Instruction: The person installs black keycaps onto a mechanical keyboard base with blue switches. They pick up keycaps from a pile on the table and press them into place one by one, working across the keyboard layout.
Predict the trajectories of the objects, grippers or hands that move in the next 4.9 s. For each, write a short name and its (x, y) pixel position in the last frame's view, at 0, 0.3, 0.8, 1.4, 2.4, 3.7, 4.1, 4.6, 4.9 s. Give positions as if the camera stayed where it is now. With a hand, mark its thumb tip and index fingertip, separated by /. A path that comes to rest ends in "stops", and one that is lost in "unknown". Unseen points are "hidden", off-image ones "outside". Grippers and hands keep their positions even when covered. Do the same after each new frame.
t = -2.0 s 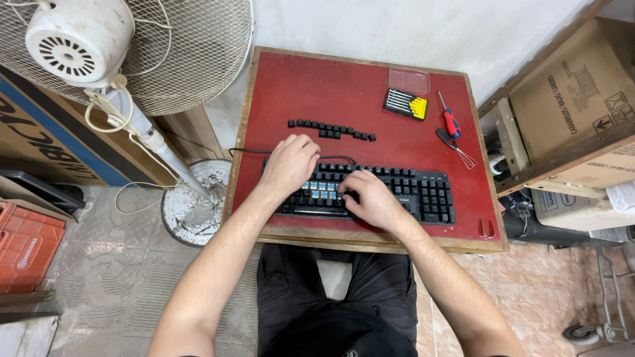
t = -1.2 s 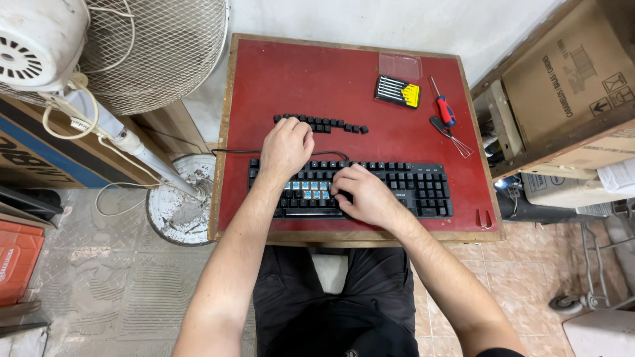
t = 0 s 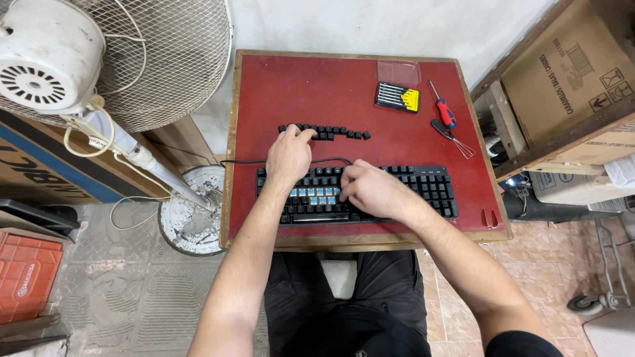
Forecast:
black keycap: (282, 129) (282, 129) (282, 129) (282, 129) (282, 129) (282, 129) (282, 129) (277, 132) (273, 145)
black keycap: (316, 136) (315, 137) (310, 147) (314, 205) hidden hidden hidden hidden hidden
black keycap: (322, 136) (322, 136) (322, 136) (322, 136) (326, 139) (323, 199) (313, 198) (313, 198) hidden
black keycap: (330, 137) (332, 137) (338, 149) (332, 207) (327, 201) (327, 201) (327, 201) (327, 201) hidden
left hand: (304, 144)/(313, 137) (307, 146)/(312, 139) (310, 152)/(311, 147) (311, 204)/(315, 202) (307, 207)/(314, 200) (308, 207)/(315, 200) (294, 158)/(297, 154) (279, 139)/(279, 136) (269, 150)/(271, 145)
right hand: (351, 196)/(344, 199) (346, 146)/(336, 136) (343, 154)/(340, 150) (337, 201)/(336, 202) (331, 147)/(328, 144) (333, 202)/(327, 202) (338, 193)/(331, 190) (377, 139)/(374, 133) (376, 148)/(375, 141)

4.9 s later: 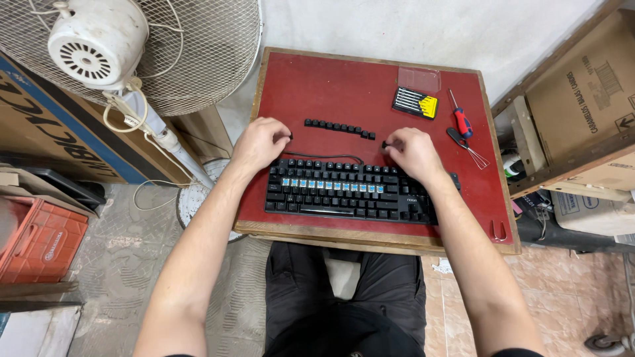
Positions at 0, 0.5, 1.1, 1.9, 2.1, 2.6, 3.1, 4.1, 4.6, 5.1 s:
black keycap: (290, 137) (285, 182) (285, 180) (288, 183) (288, 183) (288, 183) hidden hidden hidden hidden
black keycap: (308, 122) (308, 122) (308, 122) (309, 123) (308, 126) (305, 127) (294, 183) stops
black keycap: (372, 136) (372, 136) (372, 136) (382, 142) (381, 148) (378, 189) (373, 188) stops
black keycap: (385, 145) (382, 187) (382, 187) (384, 191) (384, 191) hidden hidden hidden hidden hidden
left hand: (286, 141)/(288, 136) (283, 183)/(287, 181) (274, 184)/(282, 184) (302, 124)/(308, 121) (305, 131)/(304, 130) (305, 135)/(306, 126) (289, 184)/(293, 180) (280, 186)/(292, 185) (293, 156)/(300, 154) (312, 133)/(314, 129)
right hand: (390, 149)/(389, 142) (385, 189)/(382, 186) (394, 188)/(388, 186) (385, 147)/(384, 141) (386, 152)/(386, 149) (381, 193)/(378, 189) (379, 191)/(376, 191) (385, 190)/(376, 188) (380, 160)/(375, 152) (375, 148)/(375, 143)

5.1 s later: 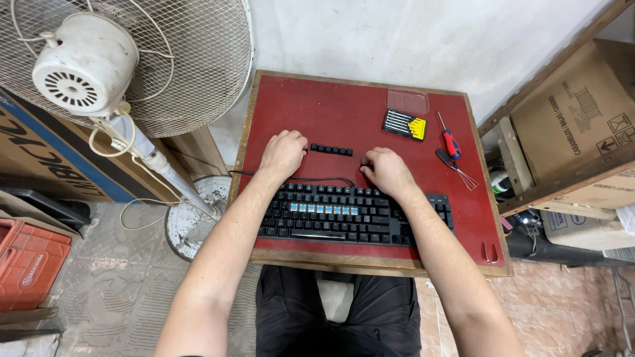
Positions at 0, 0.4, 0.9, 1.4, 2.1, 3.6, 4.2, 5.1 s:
black keycap: (305, 148) (294, 180) (292, 204) (293, 207) (296, 208) hidden hidden hidden
black keycap: (314, 147) (314, 147) (314, 147) (314, 147) (314, 147) (302, 206) stops
black keycap: (349, 152) (349, 152) (349, 152) (349, 152) (349, 152) (347, 208) stops
black keycap: (364, 163) (359, 193) (356, 208) (355, 208) (353, 209) hidden hidden (355, 211)
left hand: (303, 153)/(305, 149) (295, 180)/(298, 176) (290, 204)/(294, 202) (291, 206)/(294, 202) (290, 209)/(293, 205) (299, 208)/(301, 206) (294, 203)/(305, 200) (315, 161)/(315, 158)
right hand: (365, 168)/(365, 164) (361, 197)/(358, 194) (357, 210)/(355, 208) (364, 212)/(357, 209) (362, 214)/(356, 213) (351, 213)/(348, 211) (359, 212)/(354, 213) (349, 161)/(350, 155)

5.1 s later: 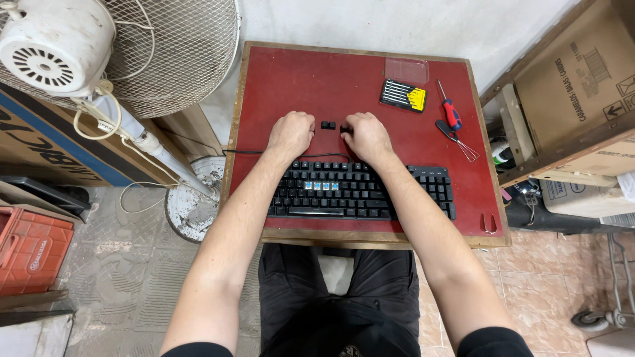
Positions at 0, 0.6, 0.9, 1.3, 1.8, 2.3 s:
black keycap: (314, 127) (306, 183) (307, 183) (307, 185) (308, 187) hidden
black keycap: (324, 125) (324, 125) (324, 125) (324, 125) (321, 129) (313, 178)
black keycap: (332, 126) (332, 126) (332, 126) (332, 126) (332, 129) (325, 179)
black keycap: (344, 129) (333, 186) (333, 185) (332, 186) (332, 186) hidden
left hand: (311, 136)/(310, 134) (302, 186)/(305, 184) (301, 187)/(305, 184) (311, 171)/(306, 170) (321, 135)/(323, 127) (310, 177)/(311, 173)
right hand: (346, 136)/(346, 129) (337, 188)/(335, 186) (344, 188)/(338, 186) (343, 158)/(336, 153) (336, 135)/(333, 131) (330, 179)/(330, 177)

